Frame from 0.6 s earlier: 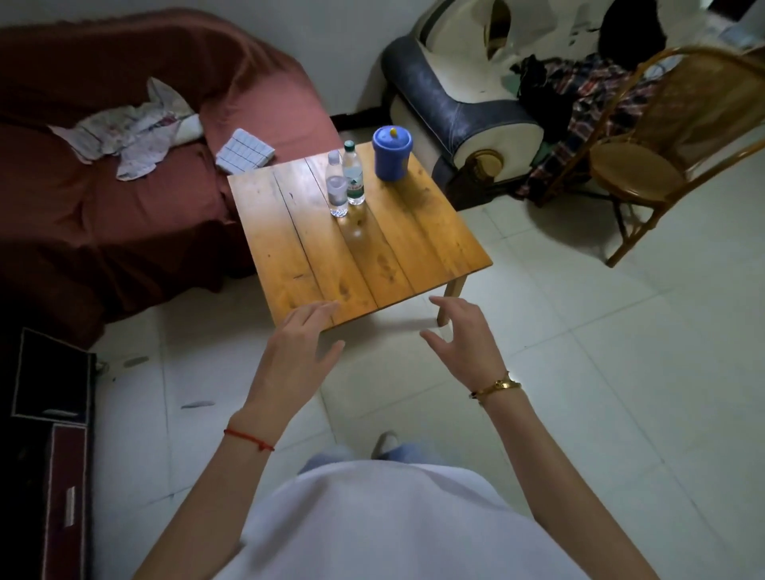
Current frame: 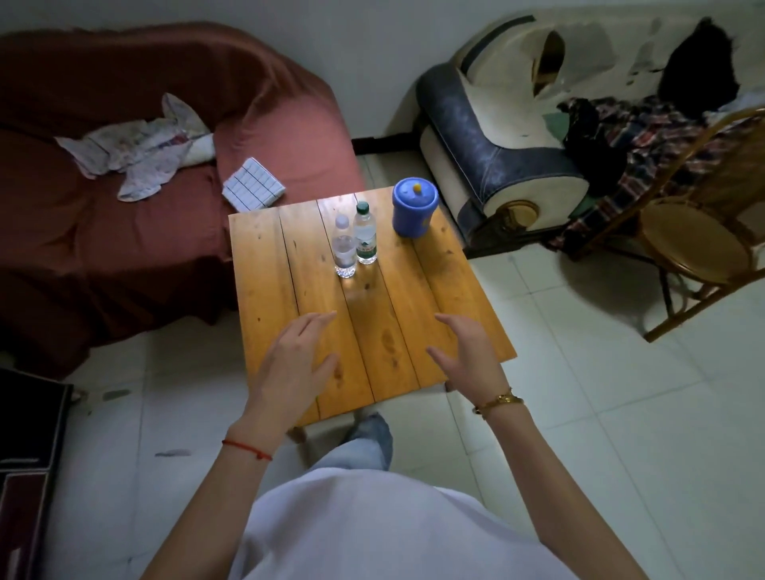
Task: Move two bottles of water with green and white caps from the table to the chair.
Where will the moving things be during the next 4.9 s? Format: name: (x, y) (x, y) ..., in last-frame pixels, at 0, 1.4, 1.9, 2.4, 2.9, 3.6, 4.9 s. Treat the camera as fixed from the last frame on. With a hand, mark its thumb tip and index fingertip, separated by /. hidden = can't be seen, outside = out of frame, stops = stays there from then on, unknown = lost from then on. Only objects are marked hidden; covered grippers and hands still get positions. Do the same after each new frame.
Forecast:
white-capped water bottle: (344, 249) (348, 240) (348, 243) (346, 255) (357, 300) (329, 493) outside
green-capped water bottle: (365, 234) (362, 226) (367, 229) (391, 243) (396, 266) (347, 426) outside
left hand: (336, 354)/(332, 310) (345, 215)/(341, 201) (349, 221)/(346, 213) (348, 234)/(342, 222) (367, 278)/(350, 264) (345, 506)/(321, 504) unknown
right hand: (427, 346)/(436, 313) (360, 207)/(357, 195) (368, 212)/(364, 202) (390, 225)/(389, 212) (400, 251)/(394, 235) (358, 431)/(332, 423) unknown

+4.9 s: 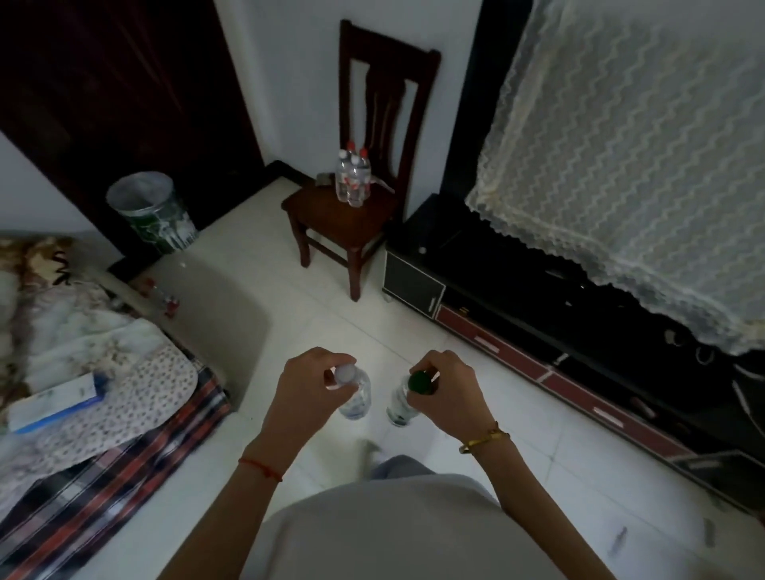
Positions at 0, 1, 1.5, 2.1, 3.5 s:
white-capped water bottle: (353, 391) (279, 145) (293, 116) (317, 120) (330, 150)
green-capped water bottle: (408, 398) (314, 158) (323, 124) (332, 127) (341, 161)
left hand: (357, 384)/(353, 366) (282, 142)/(283, 135) (293, 117)/(297, 109) (316, 120)/(323, 118) (331, 151)/(331, 151)
right hand: (411, 390)/(415, 374) (321, 157)/(324, 150) (326, 125)/(329, 116) (331, 126)/(336, 124) (340, 162)/(348, 157)

